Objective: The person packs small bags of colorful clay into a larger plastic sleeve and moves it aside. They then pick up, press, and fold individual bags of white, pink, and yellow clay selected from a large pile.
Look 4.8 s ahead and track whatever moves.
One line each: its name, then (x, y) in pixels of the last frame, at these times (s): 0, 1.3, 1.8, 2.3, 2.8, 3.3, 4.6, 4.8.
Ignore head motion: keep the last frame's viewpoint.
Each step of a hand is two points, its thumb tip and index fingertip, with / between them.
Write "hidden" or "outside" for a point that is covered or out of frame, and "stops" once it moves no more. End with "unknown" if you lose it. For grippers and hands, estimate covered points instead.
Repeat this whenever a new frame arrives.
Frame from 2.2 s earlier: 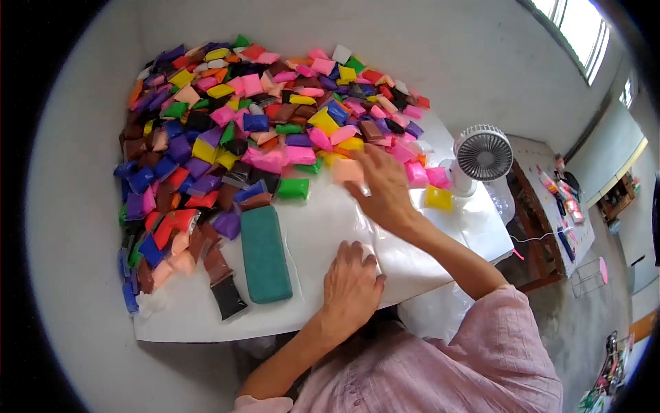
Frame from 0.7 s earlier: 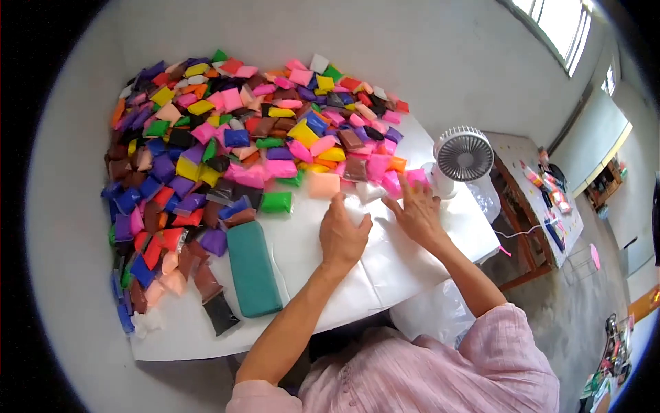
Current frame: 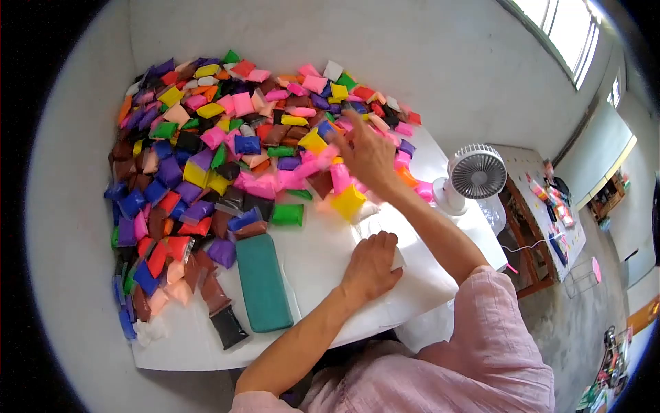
white clay bag: (332, 70) (332, 70) (282, 67) (167, 310) (155, 292) (180, 302) stops
white clay bag: (396, 258) hidden hidden hidden hidden hidden (147, 268) (147, 268)
yellow clay bag: (348, 202) (348, 223) (348, 223) (348, 223) (348, 223) (348, 223) (315, 225) (308, 216)
left hand: (398, 268)/(393, 245) (399, 266)/(395, 246) (399, 265)/(394, 248) (409, 264)/(414, 243) (401, 264)/(403, 245) (397, 262)/(399, 247) (211, 256)/(188, 232) (361, 316)/(366, 300)
right hand: (330, 138)/(348, 116) (334, 64)/(342, 64) (271, 73)/(278, 63) (164, 328)/(159, 314) (163, 301)/(149, 280) (384, 166)/(394, 144) (316, 252)/(318, 184) (312, 238)/(312, 174)

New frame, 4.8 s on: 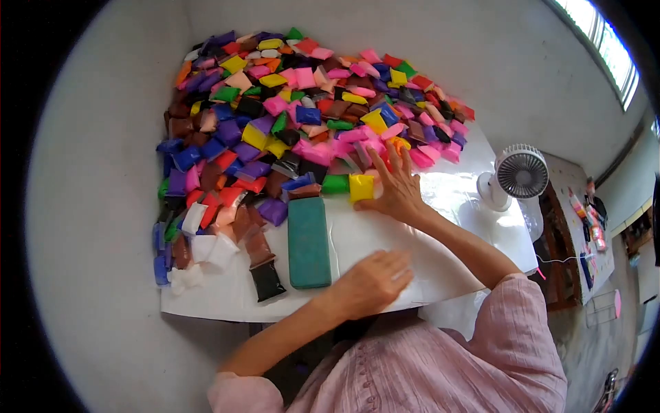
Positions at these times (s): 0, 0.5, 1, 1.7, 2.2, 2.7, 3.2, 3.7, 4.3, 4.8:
white clay bag: hidden hidden (264, 118) (263, 161) stops
yellow clay bag: (361, 188) (331, 149) hidden hidden hidden hidden hidden hidden hidden hidden
green clay bag: (335, 185) (327, 162) (334, 177) stops
red clay bag: (434, 172) (434, 172) (434, 172) (366, 158) (374, 174) stops
black clay bag: hidden hidden hidden hidden hidden (440, 132) (428, 130) (423, 123) (421, 121) (319, 29)
left hand: (398, 287)/(405, 272) (420, 288)/(423, 278) (414, 289)/(415, 282) (420, 284)/(421, 276) (422, 284)/(425, 275) (422, 283)/(427, 273) (422, 283)/(427, 274) (423, 283)/(427, 273) (420, 284)/(423, 275) (417, 287)/(417, 280)
right hand: (361, 209)/(370, 149) (337, 160)/(332, 127) (264, 97)/(276, 48) (376, 155)/(392, 116) (329, 85)/(342, 53) (384, 99)/(400, 76) (416, 134)/(435, 116) (421, 132)/(428, 113) (418, 130)/(424, 111) (304, 42)/(323, 16)

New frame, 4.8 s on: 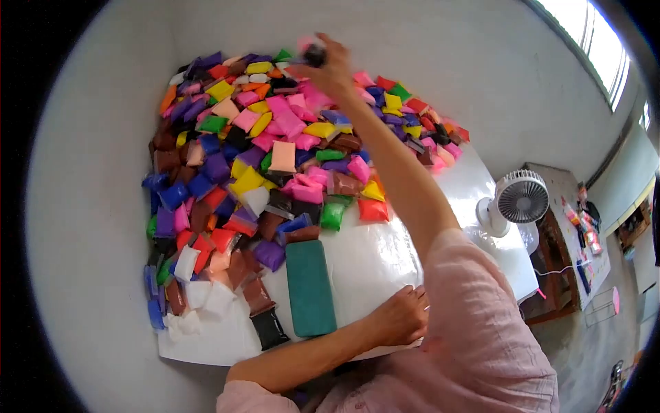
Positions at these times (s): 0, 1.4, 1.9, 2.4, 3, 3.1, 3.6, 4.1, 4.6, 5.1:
orange clay bag: hidden (443, 126) (439, 127) (453, 126) (287, 55) (277, 64) (298, 87) stops
left hand: (421, 325)/(421, 318) (428, 320)/(439, 302) (431, 321)/(438, 304) (427, 320)/(433, 308) (426, 322)/(422, 315) (424, 321)/(418, 314) (421, 322)/(435, 307) stops
right hand: (296, 68)/(316, 37) (432, 125)/(448, 121) (431, 127)/(444, 122) (448, 125)/(457, 125) (297, 49)/(300, 50) (286, 62)/(294, 57) (453, 109)/(461, 100) (431, 124)/(443, 115) (438, 131)/(454, 128) (452, 104)/(461, 117)

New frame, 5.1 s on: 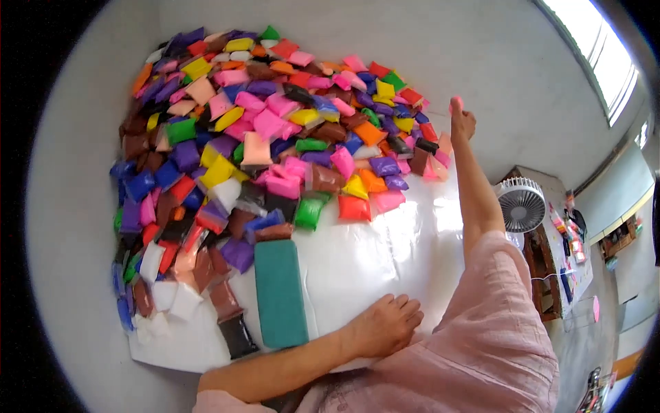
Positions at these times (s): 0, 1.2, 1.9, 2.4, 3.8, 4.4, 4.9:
pink clay bag: (456, 105) (181, 214) stops
brown clay bag: (419, 161) (419, 161) (416, 165) (415, 167) (185, 196) stops
right hand: (450, 99)/(457, 114) (453, 129)/(463, 123) (408, 142)/(430, 141) (415, 154)/(423, 143) (424, 126)/(429, 116) (437, 156)/(438, 145) (394, 168)/(389, 152)

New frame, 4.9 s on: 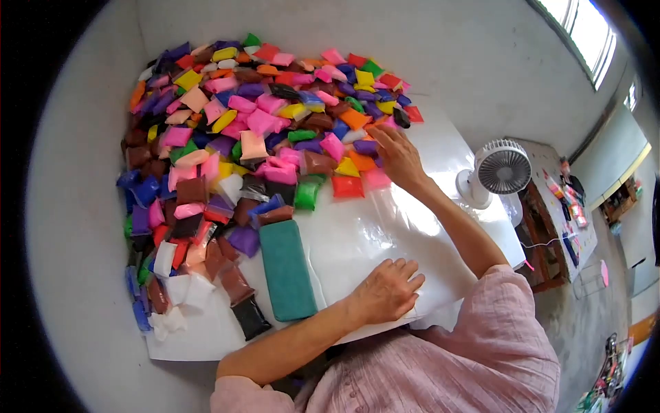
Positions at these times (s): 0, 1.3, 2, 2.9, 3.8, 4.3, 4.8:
white clay bag: (354, 135) (354, 135) (354, 135) (354, 135) (354, 135) (355, 141) (378, 168)
yellow clay bag: (346, 167) (297, 102) (178, 155) stops
peach clay bag: hidden hidden hidden (291, 77) (200, 175) stops
right hand: (379, 145)/(372, 131) (316, 101)/(316, 98) (351, 148)/(354, 144) (309, 83)/(309, 79) (353, 172)/(361, 147) (360, 135)/(371, 126) (392, 147)/(392, 154)

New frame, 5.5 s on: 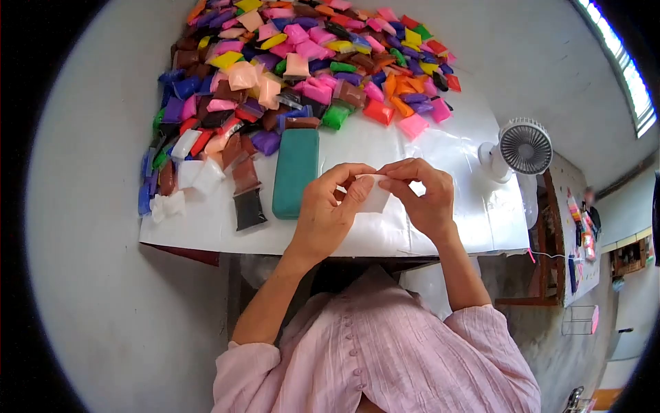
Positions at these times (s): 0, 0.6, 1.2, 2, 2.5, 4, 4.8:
white clay bag: (373, 193) (374, 196) (374, 202) (383, 199) (387, 204) (384, 205) (389, 207)
left hand: (370, 181)/(372, 175) (364, 195)/(362, 183) (361, 198)/(363, 192) (364, 208)/(359, 187) (369, 217)/(365, 211) (371, 221)/(369, 221) (368, 226)/(364, 214)
right hand: (383, 180)/(387, 175) (385, 196)/(384, 188) (382, 198)/(384, 193) (393, 184)/(393, 189) (407, 192)/(409, 185) (393, 223)/(403, 226) (391, 206)/(390, 200)

